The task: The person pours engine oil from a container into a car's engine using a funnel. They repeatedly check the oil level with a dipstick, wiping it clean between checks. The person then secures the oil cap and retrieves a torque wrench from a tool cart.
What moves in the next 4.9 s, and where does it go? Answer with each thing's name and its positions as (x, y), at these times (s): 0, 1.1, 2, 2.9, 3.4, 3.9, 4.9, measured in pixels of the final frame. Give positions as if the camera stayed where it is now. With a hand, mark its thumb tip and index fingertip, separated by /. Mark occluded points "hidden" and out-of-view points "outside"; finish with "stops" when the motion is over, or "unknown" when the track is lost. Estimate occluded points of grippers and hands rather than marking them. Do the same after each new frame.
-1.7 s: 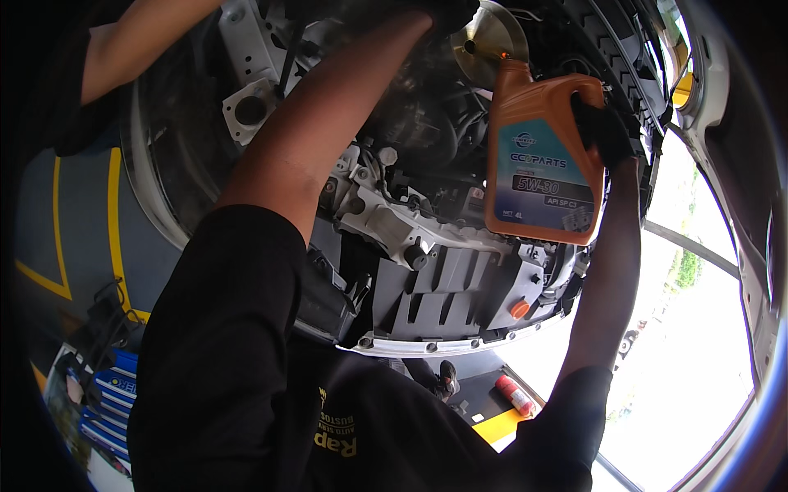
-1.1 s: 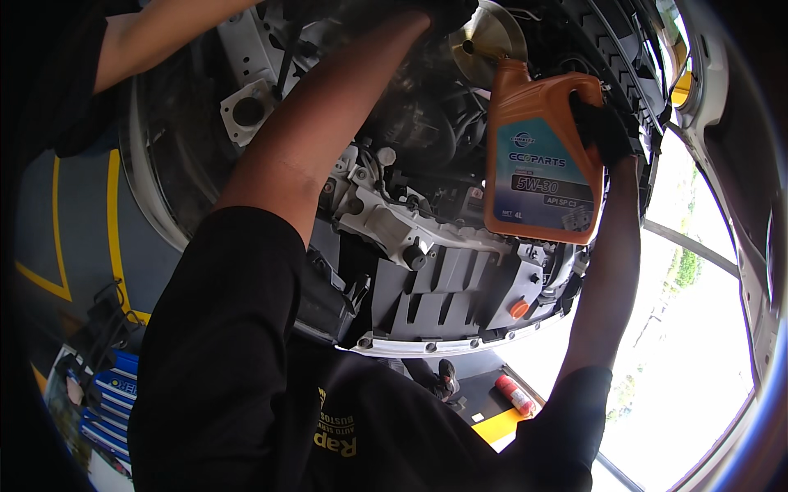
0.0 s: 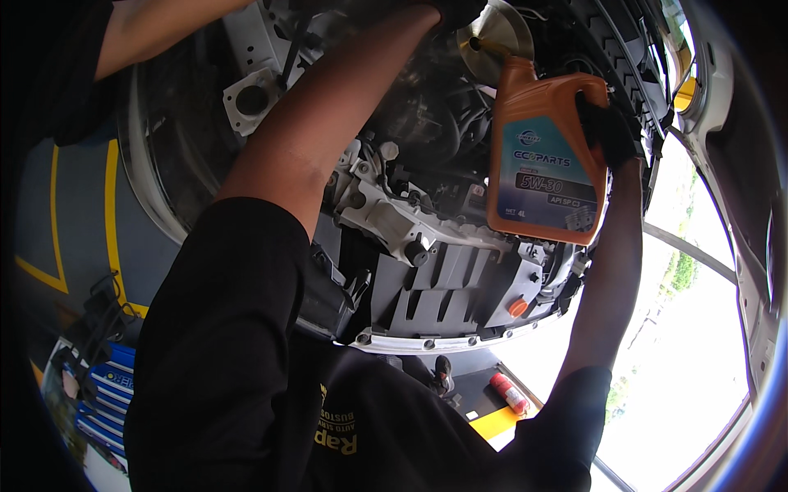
orange engine oil jug: (548, 156) (550, 154) (550, 150) (539, 158) (549, 133) (571, 139) (548, 149)
left hand: outside outside (481, 0)/(465, 4) outside/(452, 8) outside/(463, 3) (481, 2)/(467, 3) outside
right hand: (580, 95)/(582, 104) (577, 101)/(581, 98) (578, 94)/(578, 97) (591, 113)/(581, 125) (614, 137)/(607, 137) (622, 171)/(622, 164) (601, 118)/(600, 106)

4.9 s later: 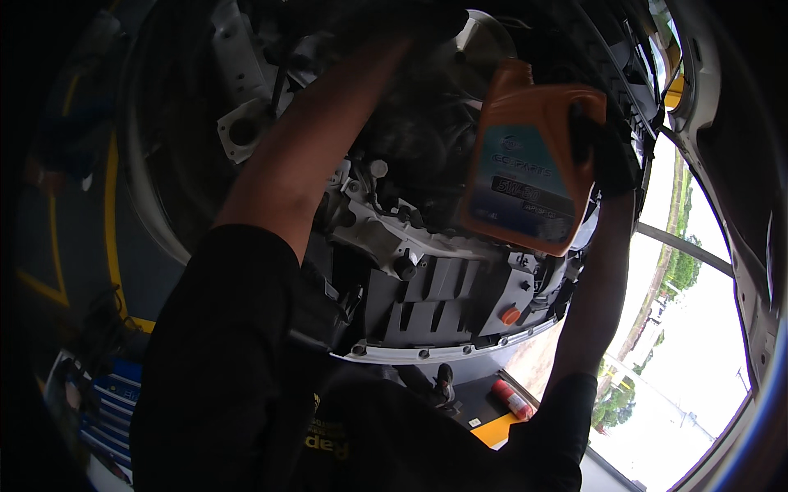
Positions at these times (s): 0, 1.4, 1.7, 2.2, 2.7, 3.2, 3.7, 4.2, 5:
orange engine oil jug: (534, 160) (536, 161) (539, 164) (541, 164) (536, 161) (548, 139) (566, 143) (580, 143) (531, 164)
right hand: (586, 126)/(585, 114) (577, 105)/(579, 97) (580, 107)/(581, 99) (581, 110)/(580, 103) (588, 118)/(585, 115) (607, 150)/(602, 146) (619, 170)/(626, 160) (619, 172)/(632, 166) (588, 125)/(579, 119)

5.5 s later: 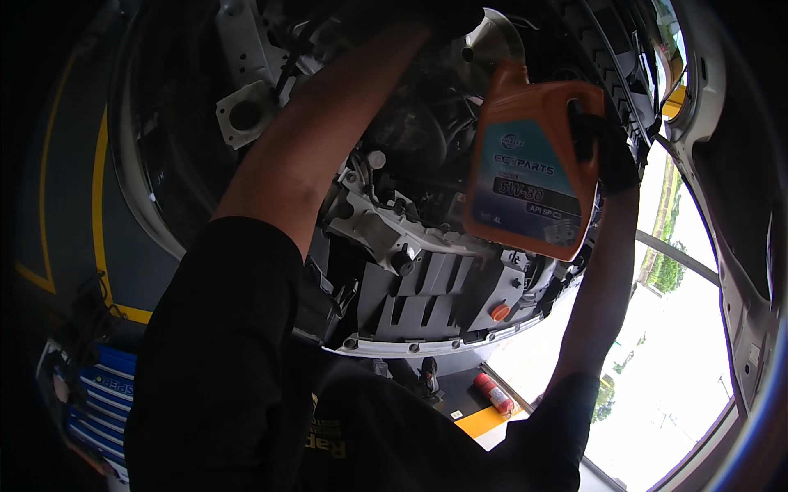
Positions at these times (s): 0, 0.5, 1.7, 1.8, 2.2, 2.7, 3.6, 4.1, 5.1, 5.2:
orange engine oil jug: (533, 164) (535, 165) (540, 169) (536, 167) (532, 150) (548, 158) (425, 310) (433, 323) (463, 359) (466, 356)
left hand: (476, 7)/(465, 11) (476, 8)/(467, 10) (473, 8)/(465, 10) (472, 9)/(467, 10) (471, 6)/(461, 8) (476, 1)/(450, 7) outside outside (382, 93)/(405, 58) (382, 233)/(409, 182)
right hand: (592, 126)/(588, 118) (594, 123)/(588, 112) (595, 118)/(586, 110) (592, 119)/(583, 111) (592, 138)/(588, 131) (581, 206)/(581, 198) (468, 364)/(471, 339) (467, 372)/(469, 349) (473, 367)/(491, 353) (477, 361)/(497, 345)

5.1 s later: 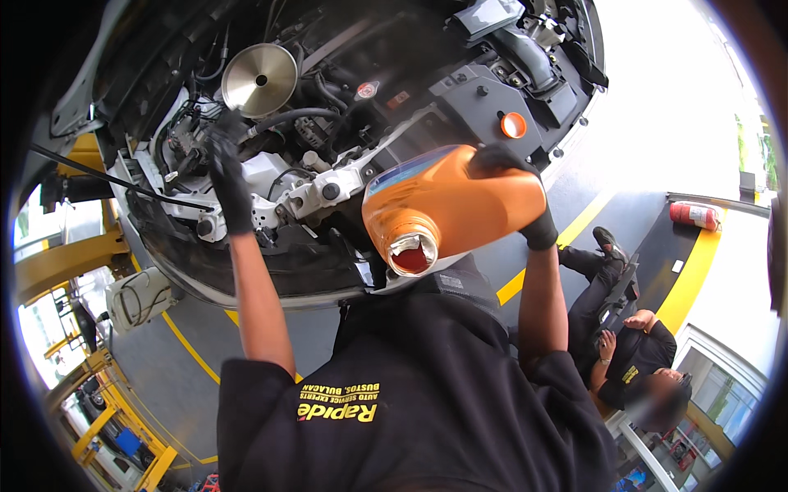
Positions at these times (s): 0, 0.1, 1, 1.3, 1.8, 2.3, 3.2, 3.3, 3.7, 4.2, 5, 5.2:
orange engine oil jug: (453, 204) (456, 200) (476, 191) (485, 195) (461, 219) (475, 178) hidden hidden hidden hidden (460, 190) (460, 190)
orange jug cap: (513, 125) (513, 125) (500, 196) (488, 247) hidden hidden hidden hidden hidden hidden hidden (472, 224)
pink and yellow rag: hidden hidden hidden hidden hidden (447, 428) (447, 428) (447, 428) (447, 428) (450, 424) outside (304, 482)
left hand: (232, 155)/(218, 137) (294, 195)/(269, 164) (466, 236)/(402, 187) (473, 232)/(420, 181) (470, 217)/(418, 171) (474, 189)/(413, 147) (305, 329)/(289, 319) (287, 359)/(274, 353) (378, 424)/(375, 421) (442, 402)/(443, 404) (370, 491)/(359, 487) (320, 469)/(309, 466)
right hand: (483, 202)/(481, 170) (480, 193)/(478, 157) (534, 182)/(559, 144) (480, 250)/(466, 220) (496, 229)/(460, 223) (454, 175)/(448, 156) (242, 366)/(223, 357) (245, 378)/(231, 375) (309, 433)/(308, 436) (360, 430)/(358, 429) outside/(337, 490) (294, 484)/(285, 479)

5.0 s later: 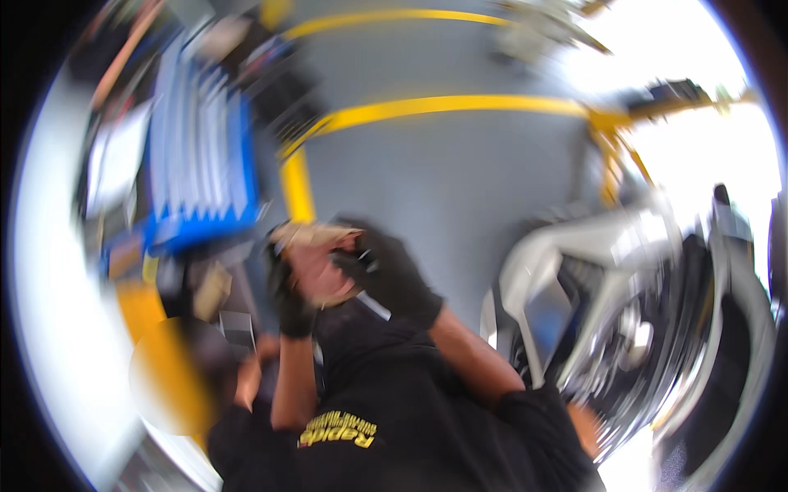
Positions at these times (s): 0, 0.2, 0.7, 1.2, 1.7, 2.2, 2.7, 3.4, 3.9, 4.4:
pink and yellow rag: (318, 261) (465, 222) (625, 245) (654, 224) (662, 246) (682, 299) (660, 318) (658, 321) (660, 315) (678, 301)
thin metal oil dipstick: hidden hidden hidden hidden hidden hidden (650, 323) (654, 327) (619, 343) (617, 327)
left hand: (278, 269)/(283, 240) (422, 234)/(408, 194) (606, 229)/(607, 224) (649, 212)/(647, 201) (659, 215)/(656, 230) (668, 290)/(664, 309) (645, 324)/(643, 330) (645, 325)/(644, 329) (645, 310)/(644, 312) (675, 287)/(672, 292)
right hand: (339, 265)/(337, 224) (515, 238)/(518, 218) (636, 330)/(635, 328) (639, 294)/(639, 293) (632, 288)/(632, 291) (661, 326)/(661, 328) (646, 331)/(643, 336) (649, 348)/(648, 353) (605, 370)/(605, 374) (583, 374)/(585, 377)

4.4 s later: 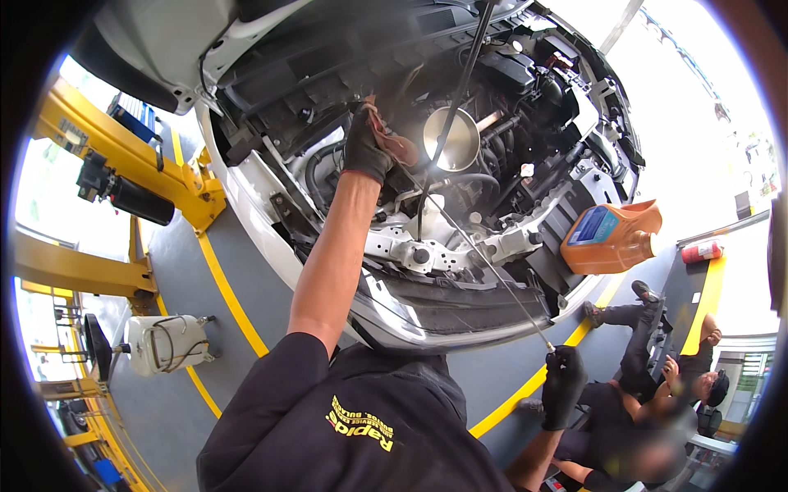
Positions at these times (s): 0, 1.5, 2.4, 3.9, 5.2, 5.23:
pink and yellow rag: (392, 139) (390, 113) (445, 169) (437, 159) (395, 195) (393, 194)
thin metal oil dipstick: (475, 248) (495, 263) (483, 218) (454, 140) hidden hidden
left hand: (360, 105)/(371, 110) (363, 103)/(381, 96) (439, 153)/(448, 153) (430, 141)/(440, 138) (384, 175)/(396, 175) (383, 174)/(395, 173)
right hand: (552, 358)/(557, 356) (540, 371)/(544, 369) (535, 282)/(539, 274) (484, 136)/(488, 134) (392, 146)/(397, 137) (392, 146)/(397, 137)

